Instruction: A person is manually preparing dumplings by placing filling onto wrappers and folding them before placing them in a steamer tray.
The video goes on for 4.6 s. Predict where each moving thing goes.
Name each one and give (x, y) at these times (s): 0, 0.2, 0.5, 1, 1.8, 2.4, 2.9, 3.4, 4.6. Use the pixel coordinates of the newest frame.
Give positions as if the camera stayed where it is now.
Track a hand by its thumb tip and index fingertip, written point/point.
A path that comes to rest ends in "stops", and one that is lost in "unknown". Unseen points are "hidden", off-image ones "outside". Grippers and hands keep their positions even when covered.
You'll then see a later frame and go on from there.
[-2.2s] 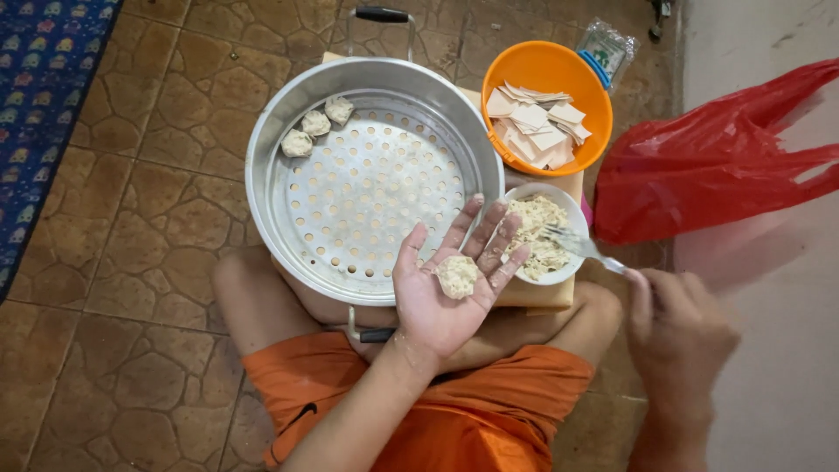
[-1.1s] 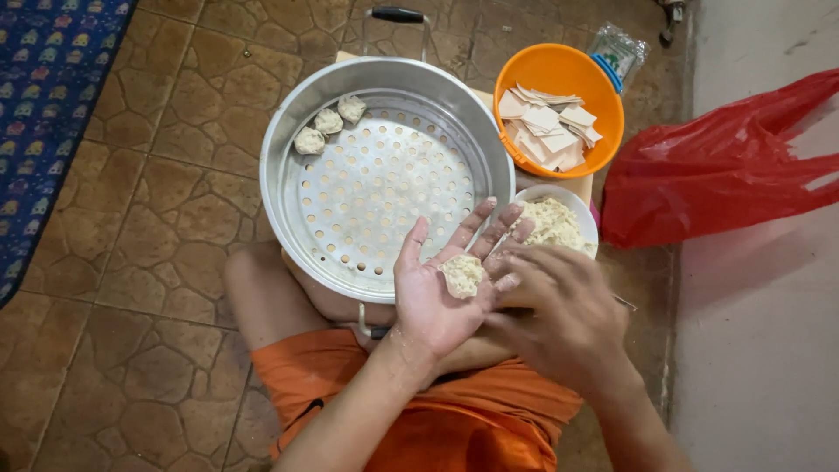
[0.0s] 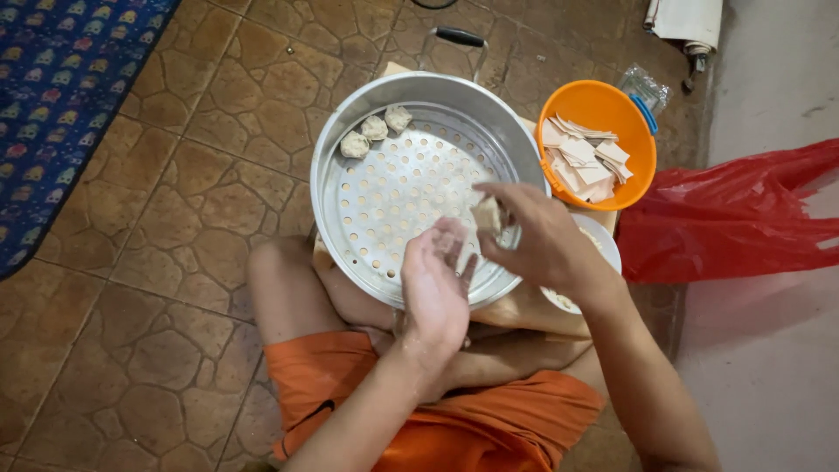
filled round dumpling: (486, 215) (462, 166) (429, 135) (437, 127) stops
left hand: (429, 230)/(451, 219) (411, 227)/(430, 217) (421, 227)/(439, 220) (422, 230)/(442, 225) (421, 235)/(441, 230) (427, 233)/(448, 227) (449, 229)/(470, 225) (457, 232)/(477, 229) (540, 213)/(580, 208)
right hand: (480, 247)/(474, 190) (455, 186)/(449, 141) (429, 152)/(426, 117) (439, 152)/(453, 107) (428, 137)/(442, 105) (557, 191)/(568, 176) (640, 224)/(642, 216) (574, 165)/(580, 149) (568, 288)/(564, 277)

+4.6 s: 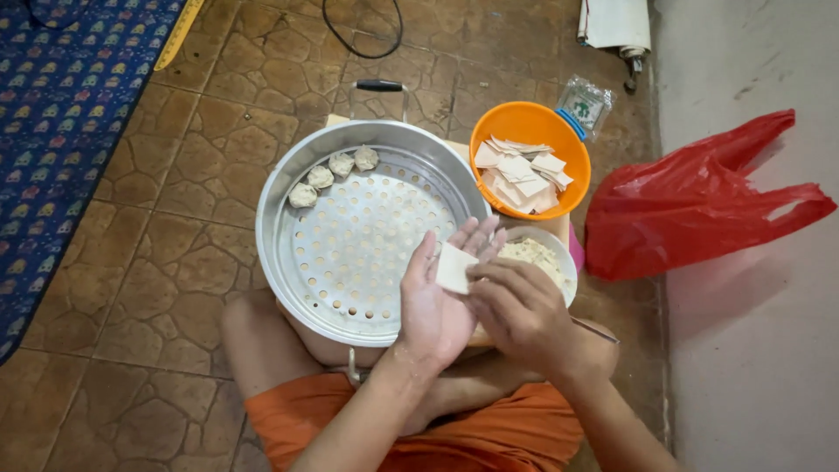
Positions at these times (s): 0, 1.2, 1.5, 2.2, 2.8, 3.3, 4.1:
metal fork: (587, 326) (604, 293) (582, 289) (571, 288) (569, 297) (588, 289) (543, 299)
square dumpling wrapper: (455, 269) (441, 290) (443, 290) (443, 291) (447, 292) (461, 296) (488, 297)
left hand: (431, 231)/(475, 219) (436, 262)/(462, 249) (436, 261)/(464, 244) (437, 262)/(462, 249) (441, 264)/(466, 246) (455, 269)/(477, 250) (478, 267)/(516, 256)
right hand: (469, 297)/(464, 287) (645, 318)/(641, 323) (604, 302)/(608, 308) (600, 301)/(586, 286) (579, 299)/(574, 296) (595, 297)/(591, 292) (564, 299)/(560, 295)

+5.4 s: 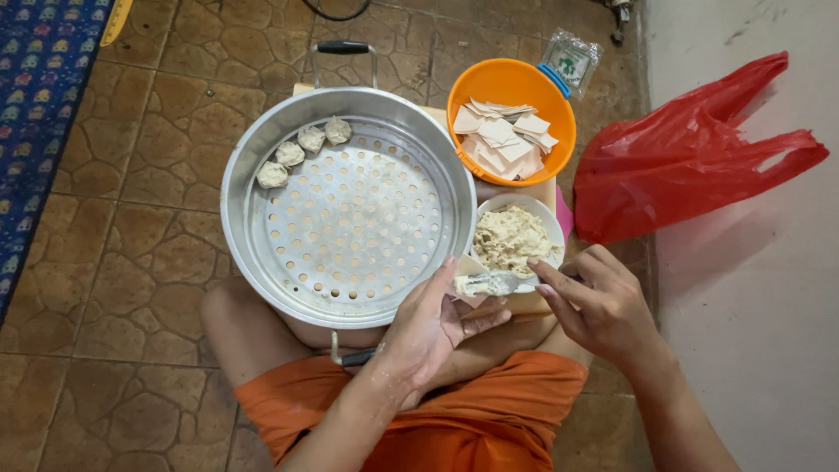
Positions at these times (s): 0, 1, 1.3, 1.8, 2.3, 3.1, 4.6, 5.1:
metal fork: (522, 282) (566, 276) (544, 272) (532, 275) (531, 286) (529, 289) (528, 303) (527, 298)
square dumpling wrapper: (469, 282) (459, 281) (464, 277) (469, 282) (464, 276) (449, 290) (453, 301) (459, 307)
left hand: (455, 258)/(487, 265) (439, 257)/(466, 260) (443, 264)/(476, 247) (464, 258)/(484, 253) (453, 255)/(478, 237) (442, 263)/(461, 252) (442, 258)/(448, 236) (463, 275)/(464, 245)
right hand: (541, 284)/(535, 263) (590, 275)/(582, 254) (567, 271)/(566, 260) (566, 271)/(562, 268) (560, 287)/(555, 272) (561, 298)/(552, 278) (558, 302)/(555, 290) (559, 290)/(552, 287)

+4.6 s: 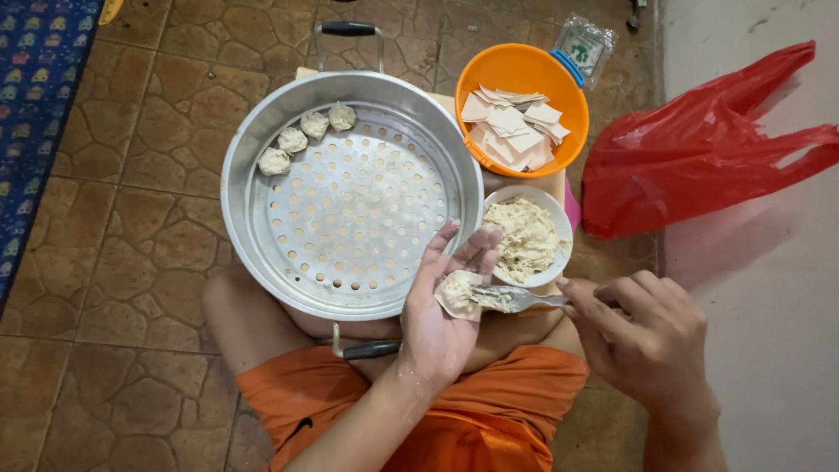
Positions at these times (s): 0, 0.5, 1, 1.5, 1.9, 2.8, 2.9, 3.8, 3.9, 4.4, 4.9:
metal fork: (537, 299) (537, 294) (550, 297) (549, 296) (579, 284) (540, 293) (552, 293) (557, 259) (548, 258) (544, 257) (569, 259)
square dumpling wrapper: (459, 295) (465, 301) (458, 292) (468, 291) (465, 283) (456, 295) (454, 293) (439, 282) stops
left hand: (449, 251)/(456, 229) (470, 269)/(471, 238) (451, 251)/(458, 232) (442, 250)/(456, 220) (450, 254)/(454, 224) (454, 260)/(459, 233) (453, 262)/(453, 234) (424, 245)/(443, 230) (424, 244)/(443, 231) (427, 245)/(446, 233) (429, 245)/(453, 229)
right hand: (568, 299)/(565, 286) (570, 287)/(563, 283) (580, 301)/(578, 282) (577, 295)/(574, 279) (612, 286)/(609, 268) (576, 292)/(570, 281) (585, 297)/(581, 277) (590, 273)/(590, 278) (573, 273)/(578, 275) (559, 257)/(561, 258) (588, 265)/(580, 267)

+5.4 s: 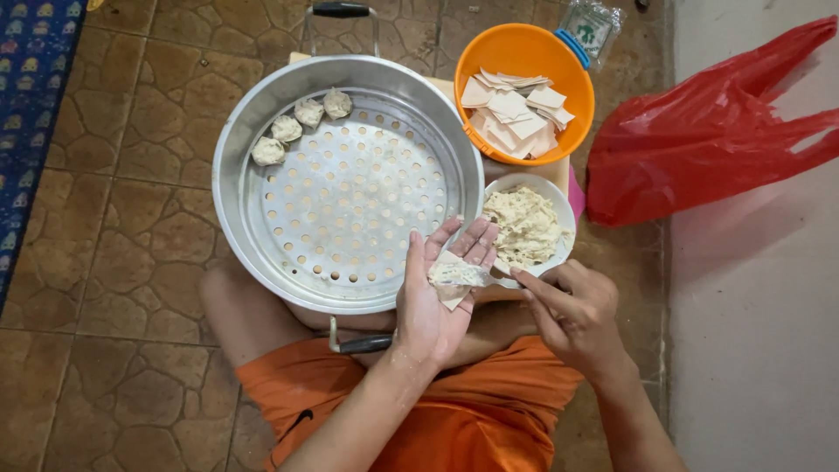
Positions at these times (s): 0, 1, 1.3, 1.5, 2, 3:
metal fork: (496, 281) (528, 279) (531, 281) (540, 286) (531, 293) (574, 274)
left hand: (414, 232)/(458, 220) (425, 236)/(457, 213) (444, 242)/(454, 219) (443, 245)/(451, 218) (441, 250)/(446, 219) (419, 236)/(449, 213)
right hand: (526, 284)/(516, 277) (565, 280)/(556, 279) (570, 277)/(558, 267) (580, 290)/(569, 276) (576, 297)/(561, 281) (632, 285)/(604, 283)

